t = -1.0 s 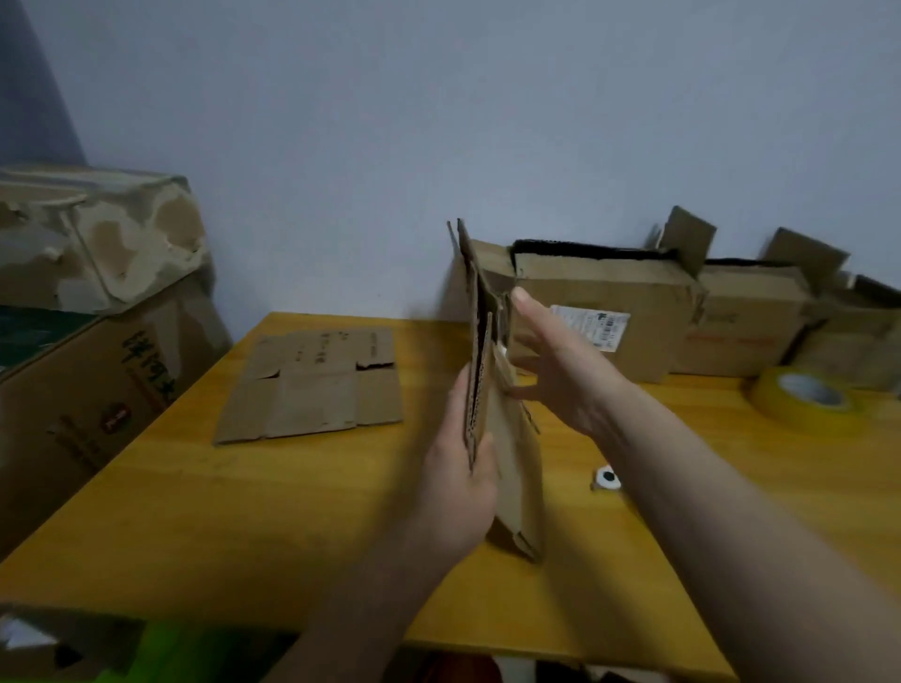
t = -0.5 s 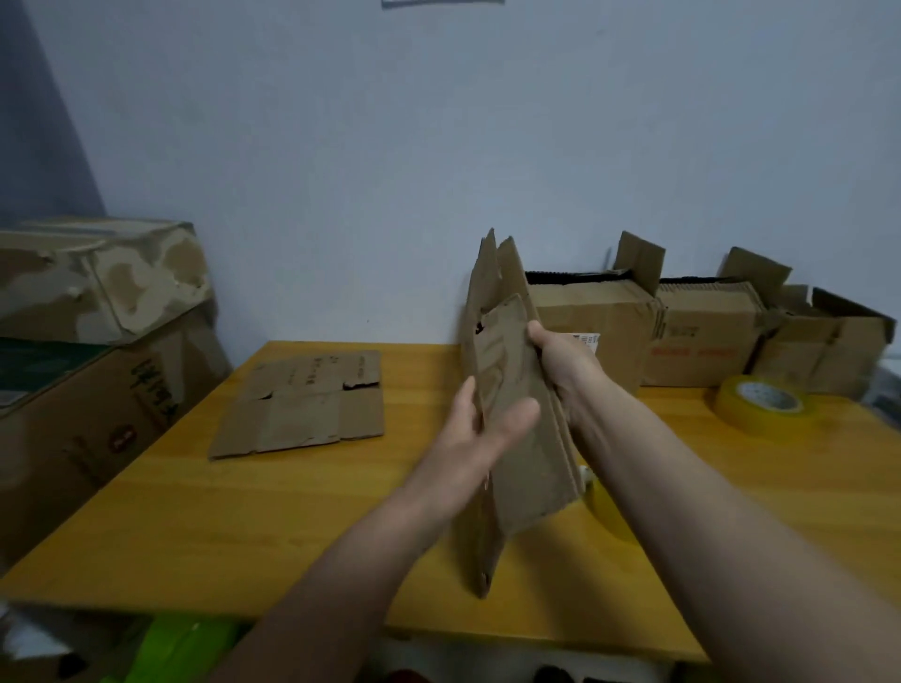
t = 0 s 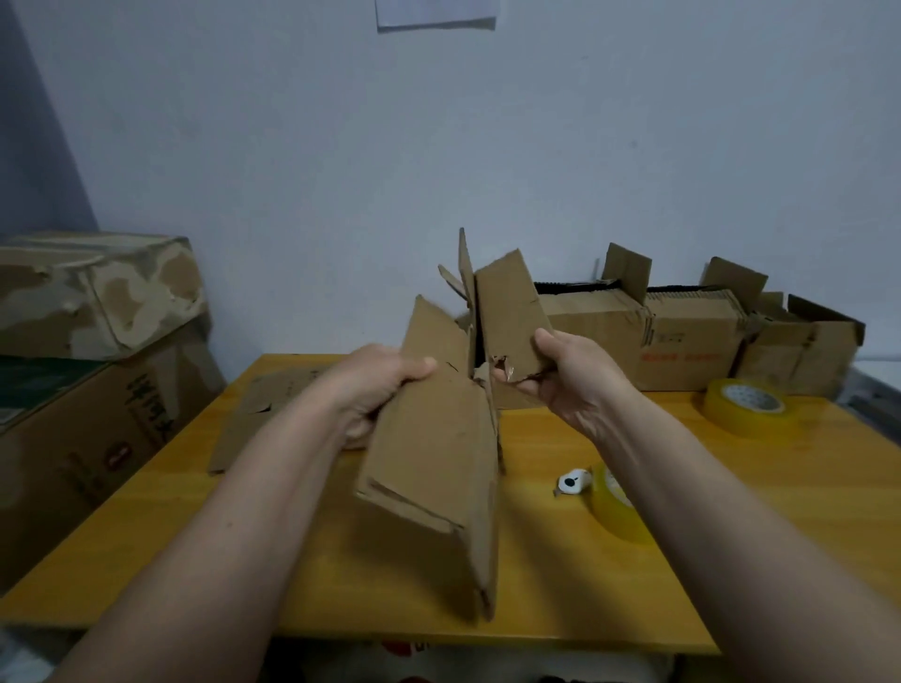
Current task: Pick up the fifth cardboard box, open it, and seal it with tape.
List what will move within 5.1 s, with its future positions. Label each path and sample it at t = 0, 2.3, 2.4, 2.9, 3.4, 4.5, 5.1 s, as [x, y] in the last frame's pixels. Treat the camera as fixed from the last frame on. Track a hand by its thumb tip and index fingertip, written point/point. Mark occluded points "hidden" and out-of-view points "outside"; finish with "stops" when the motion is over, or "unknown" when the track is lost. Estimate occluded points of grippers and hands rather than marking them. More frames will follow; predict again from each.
small brown cardboard box: [458, 415] [407, 455] [406, 461] [436, 453] [441, 450] [441, 453] [449, 441]
left hand: [438, 365]/[438, 379] [304, 369]/[372, 398] [349, 401]/[379, 408] [332, 397]/[318, 377] [415, 427]/[420, 471] [434, 456]/[435, 423] [422, 359]/[381, 310]
right hand: [531, 336]/[511, 341] [509, 330]/[527, 337] [461, 336]/[510, 314] [539, 407]/[495, 359] [530, 403]/[499, 358] [442, 454]/[451, 420] [471, 485]/[441, 430]

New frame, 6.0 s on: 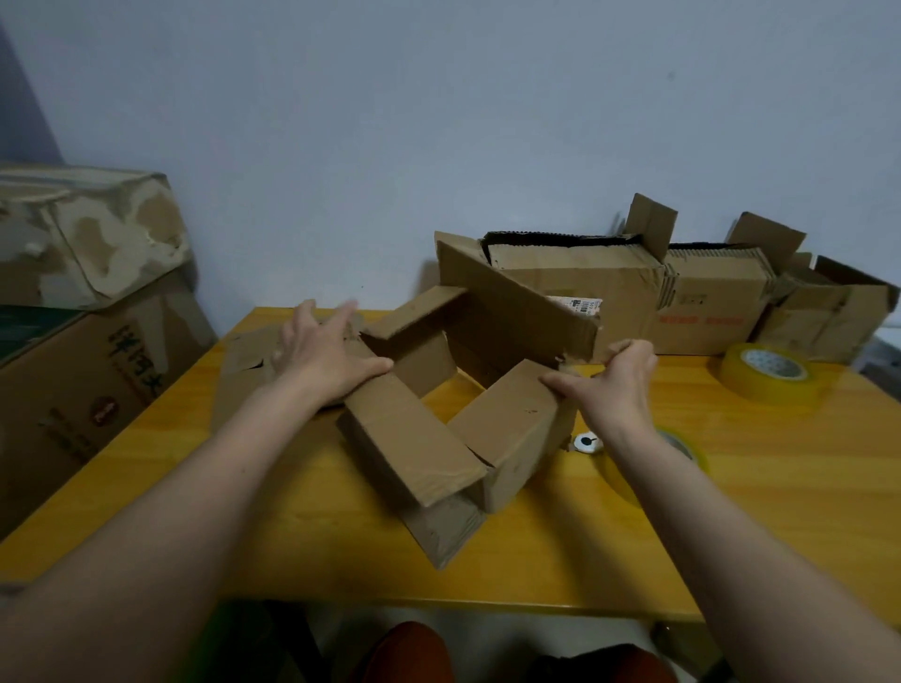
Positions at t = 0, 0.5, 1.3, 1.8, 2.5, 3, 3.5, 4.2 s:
small brown cardboard box: [462, 401] [441, 421] [450, 447] [452, 453] [459, 444] [458, 475] [452, 480] [493, 458]
left hand: [391, 353]/[347, 295] [358, 384]/[343, 341] [415, 396]/[384, 355] [425, 391]/[395, 361] [464, 428]/[424, 387] [465, 554]/[477, 433] [548, 530]/[505, 423] [601, 467]/[544, 395]
right hand: [543, 372]/[604, 345] [508, 379]/[515, 376] [510, 409]/[530, 331] [438, 450]/[434, 357] [464, 390]/[463, 402] [490, 446]/[470, 417] [551, 421]/[541, 394] [638, 466]/[643, 446]

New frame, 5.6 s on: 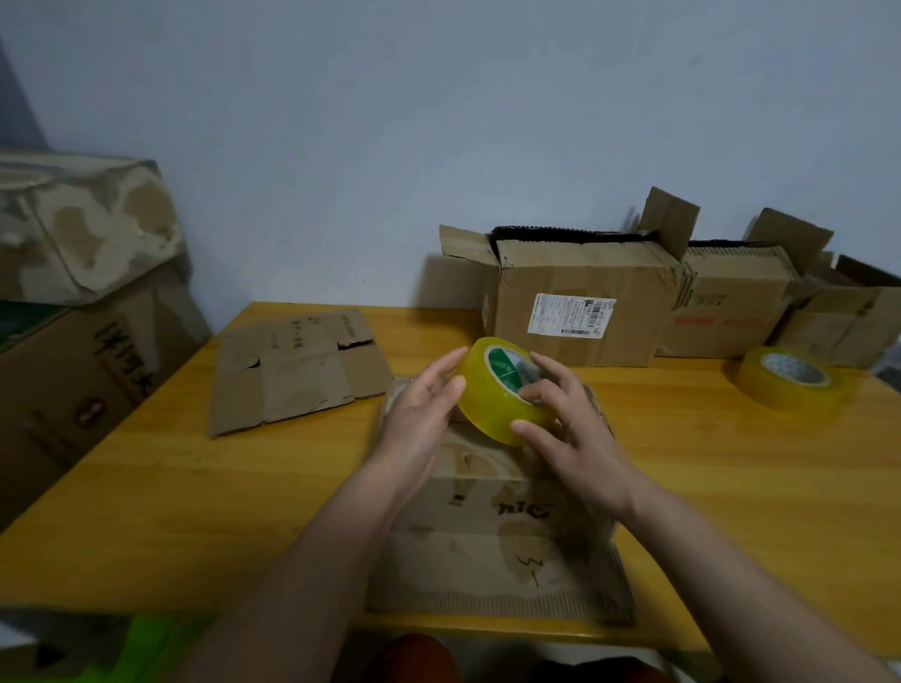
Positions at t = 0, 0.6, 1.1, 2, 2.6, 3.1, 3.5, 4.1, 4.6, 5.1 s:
small brown cardboard box: [493, 486] [493, 486] [493, 486] [493, 486] [493, 486] [493, 486] [493, 477] [502, 474] [508, 472] [511, 471]
yellow tape roll with green core: [507, 390] [492, 392] [500, 371] [493, 380] [468, 377] [478, 383] [473, 380] [548, 379] [568, 379] [606, 375]
left hand: [464, 381]/[467, 348] [422, 377]/[427, 376] [429, 387]/[438, 385] [359, 385]/[372, 400] [347, 398]/[358, 410] [366, 446]/[351, 432] [474, 486]/[408, 377] [476, 490]/[419, 383] [500, 489]/[429, 381] [505, 490]/[433, 380]
right hand: [510, 425]/[509, 406] [505, 438]/[521, 355] [520, 384]/[525, 360] [518, 369]/[520, 346] [495, 372]/[504, 361] [501, 390]/[504, 372] [485, 390]/[505, 375] [557, 390]/[569, 378] [593, 378]/[592, 358] [644, 367]/[624, 315]

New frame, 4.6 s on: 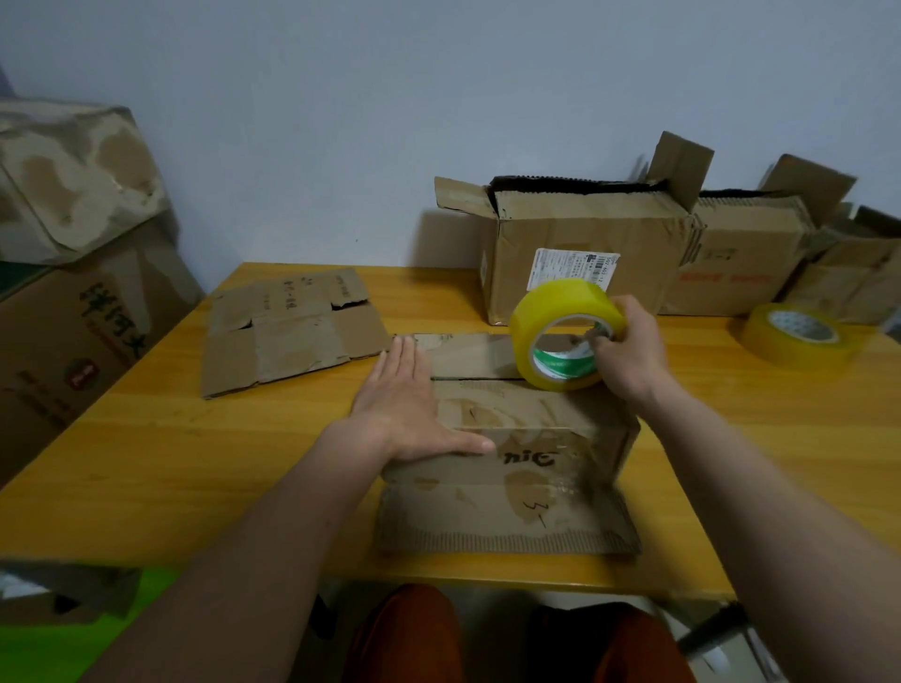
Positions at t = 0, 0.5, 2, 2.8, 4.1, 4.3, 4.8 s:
small brown cardboard box: [504, 430] [508, 429] [503, 418] [464, 373] [453, 356] [450, 357] [433, 363]
yellow tape roll with green core: [567, 335] [605, 330] [657, 401] [568, 454] [496, 471] stops
small white box cutter: hidden hidden hidden hidden [617, 411] [559, 369] [493, 371]
left hand: [495, 446]/[424, 339] [500, 447]/[428, 338] [484, 431]/[461, 334] [500, 431]/[545, 366] [498, 401]/[480, 346] [500, 400]/[476, 342] [471, 409]/[461, 428]
right hand: [593, 334]/[593, 313] [647, 322]/[628, 268] [685, 386]/[665, 354] [586, 426]/[563, 413] [616, 411]/[627, 410] [554, 369]/[547, 363] [490, 371]/[495, 375]

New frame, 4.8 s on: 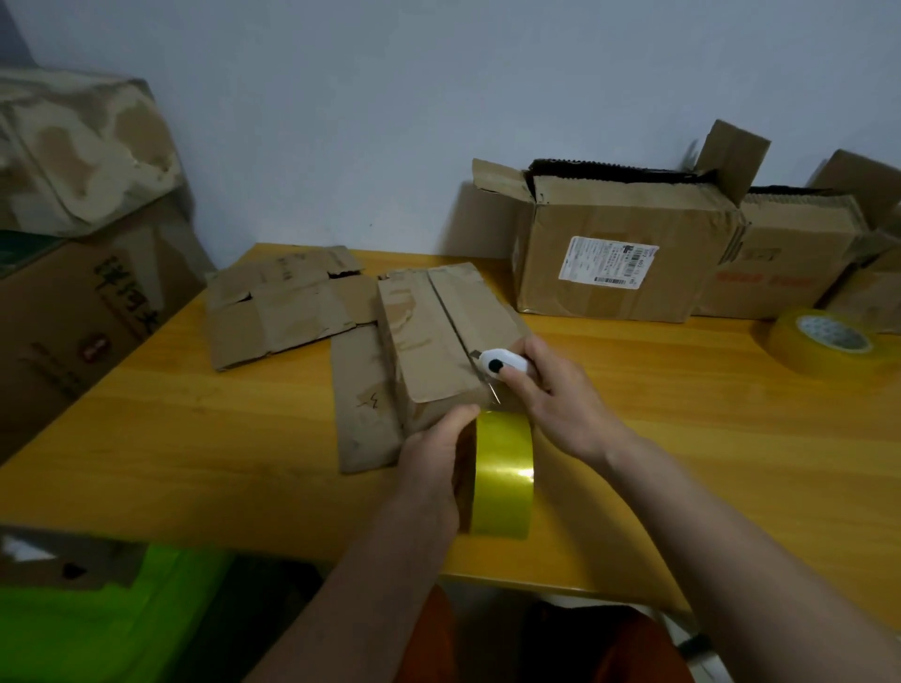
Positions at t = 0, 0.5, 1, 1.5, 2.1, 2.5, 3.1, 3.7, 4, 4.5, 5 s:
yellow tape roll with green core: [501, 472] [506, 481] [493, 481] [494, 481] [493, 484] [478, 497] [515, 498] [551, 495] [549, 488] stops
small white box cutter: [503, 365] [497, 359] [498, 380] [495, 399] [555, 469] stops
left hand: [478, 403]/[467, 421] [488, 410]/[471, 416] [495, 438]/[457, 416] [498, 437]/[456, 412] [499, 443]/[480, 418] [479, 454]/[485, 428] [527, 477]/[518, 428] [576, 517]/[556, 407] [574, 474]/[536, 373] [533, 429]/[538, 409] [534, 419]/[532, 421]
right hand: [499, 365]/[504, 369] [494, 358]/[500, 374] [491, 382]/[492, 371] [497, 394]/[490, 394] [493, 373]/[488, 352] [464, 397]/[448, 370] [520, 432]/[512, 438] [559, 436]/[567, 444] [556, 416]/[563, 428] [543, 416]/[548, 428] [549, 414]/[543, 407]

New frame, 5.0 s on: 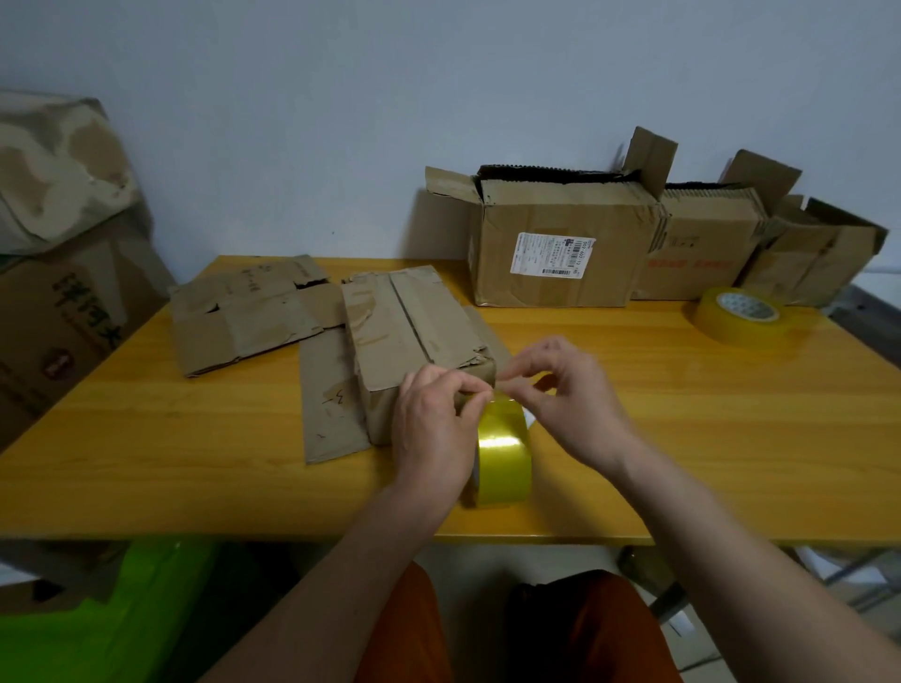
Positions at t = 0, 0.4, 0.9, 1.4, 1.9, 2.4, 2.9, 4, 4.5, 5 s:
small brown cardboard box: [415, 345] [415, 345] [421, 347] [400, 364] [389, 365] [381, 364] [390, 367] [439, 366] [453, 355] [475, 354]
yellow tape roll with green core: [501, 449] [503, 452] [607, 429] [644, 417] [644, 417] [644, 417] [644, 417] [644, 417] [635, 420] [643, 420]
small white box cutter: [510, 434] [510, 434] [510, 434] [510, 434] [510, 434] [510, 434] [510, 434] [524, 452] [602, 419] [678, 388]
left hand: [487, 388]/[486, 391] [487, 391]/[491, 380] [437, 366]/[427, 343] [417, 419]/[406, 367] [427, 420]/[429, 383] [413, 418]/[425, 395] [413, 419]/[425, 402] [446, 452]/[459, 403] [509, 436]/[510, 366] [542, 405]/[561, 364]
right hand: [499, 382]/[492, 375] [499, 399]/[506, 348] [600, 440]/[578, 383] [412, 413]/[405, 360] [435, 395]/[417, 373] [393, 356]/[381, 338] [354, 304]/[368, 288] [534, 449]/[512, 441] [633, 370]/[620, 328] [624, 455]/[632, 420]

